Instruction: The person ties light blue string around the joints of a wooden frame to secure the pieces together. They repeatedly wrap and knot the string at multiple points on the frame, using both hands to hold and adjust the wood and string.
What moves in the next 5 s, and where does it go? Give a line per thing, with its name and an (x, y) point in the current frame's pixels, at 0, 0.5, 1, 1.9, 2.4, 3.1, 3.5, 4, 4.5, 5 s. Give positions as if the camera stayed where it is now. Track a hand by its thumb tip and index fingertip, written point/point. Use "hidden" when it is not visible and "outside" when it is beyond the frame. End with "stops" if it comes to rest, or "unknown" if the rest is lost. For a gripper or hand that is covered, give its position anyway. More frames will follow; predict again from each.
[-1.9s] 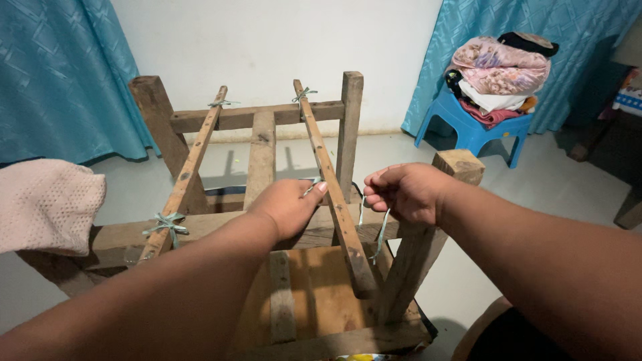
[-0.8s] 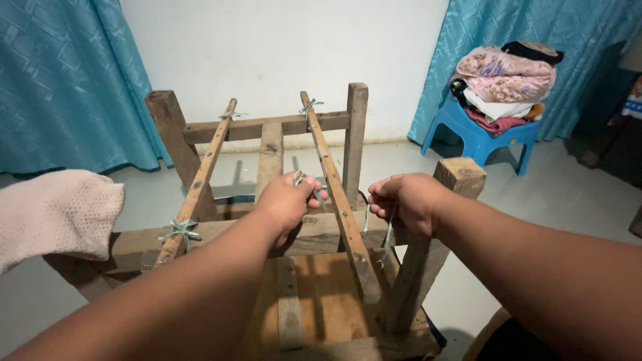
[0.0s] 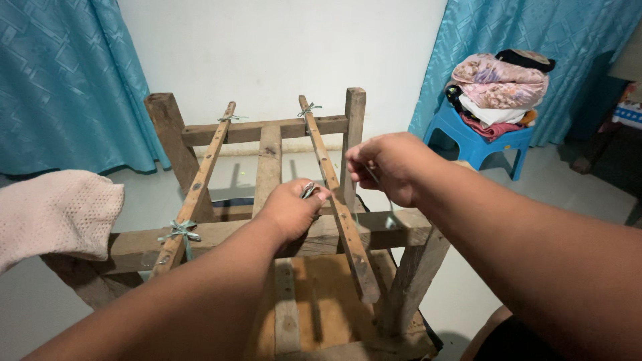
light blue string: (355, 199) (330, 190) (327, 187) (314, 209) (298, 198) (323, 188) (314, 186) (310, 187) (315, 186) (347, 190)
pale pink knitted cloth: (58, 215) (58, 215) (58, 215) (58, 215) (58, 215) (58, 215) (58, 215) (18, 216) (59, 154) (213, 136)
left hand: (323, 197)/(325, 201) (326, 202)/(327, 204) (322, 203)/(328, 196) (320, 196)/(320, 198) (312, 190)/(310, 191) (309, 190)/(309, 194) (255, 154)/(259, 160) (79, 188)/(116, 188) (117, 121)/(136, 127) (260, 133)/(255, 131)
right hand: (355, 152)/(350, 159) (317, 169)/(312, 172) (313, 171)/(307, 173) (323, 219)/(312, 213) (315, 217)/(307, 212) (342, 184)/(340, 191) (337, 189)/(333, 198) (331, 191)/(326, 200) (332, 189)/(328, 199) (352, 169)/(351, 188)

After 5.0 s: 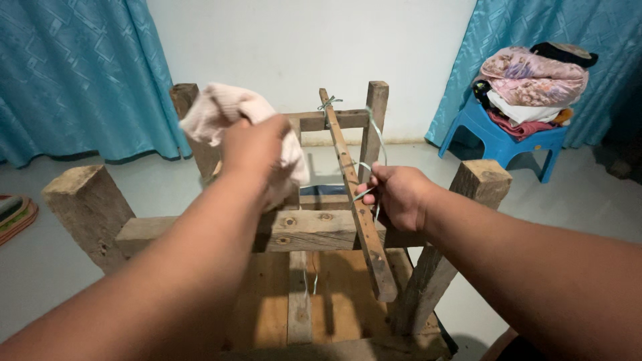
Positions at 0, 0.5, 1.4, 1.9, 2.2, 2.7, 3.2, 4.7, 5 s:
light blue string: (369, 186) (384, 190) (374, 188) (382, 195) (381, 194) (379, 190) (380, 187) (391, 193) (390, 195)
pale pink knitted cloth: (241, 125) (350, 179) (307, 158) (329, 215) (329, 216) (334, 215) (323, 210) (341, 221) (342, 223)
left hand: (284, 124)/(279, 122) (353, 201)/(346, 176) (307, 132)/(310, 131) (347, 211)/(342, 197) (344, 198)/(332, 193) (362, 229)/(355, 200) (335, 211)/(337, 197) (364, 192)/(371, 188) (362, 196)/(368, 189)
right hand: (375, 164)/(373, 183) (377, 166)/(367, 179) (377, 163)/(377, 182) (377, 164)/(378, 182) (379, 166)/(377, 184) (384, 164)/(380, 183) (399, 161)/(390, 174) (396, 177)/(406, 190) (394, 179)/(405, 192)

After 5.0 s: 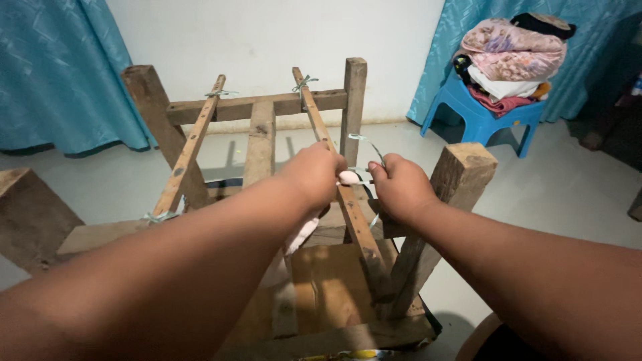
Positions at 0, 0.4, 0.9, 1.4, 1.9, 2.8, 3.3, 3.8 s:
light blue string: (367, 182) (358, 185) (371, 167) (356, 193) (351, 191) (351, 185) (348, 148) (323, 171)
pale pink knitted cloth: (313, 219) (294, 226) (297, 230) (249, 193) (241, 207) (229, 209) stops
thin wooden slat: (344, 191) (344, 191) (344, 191) (344, 191) (344, 191) (334, 181) stops
left hand: (337, 185)/(343, 177) (311, 187)/(314, 177) (311, 184)/(312, 173) (252, 125)/(248, 116) (275, 201)/(263, 172) (355, 210)/(342, 200) (353, 192)/(349, 200) (334, 170)/(322, 183)
right hand: (371, 164)/(383, 177) (370, 160)/(373, 173) (385, 119)/(377, 142) (373, 142)/(378, 162) (373, 142)/(375, 162) (364, 116)/(367, 138) (357, 75)/(356, 105) (351, 196)/(351, 194)

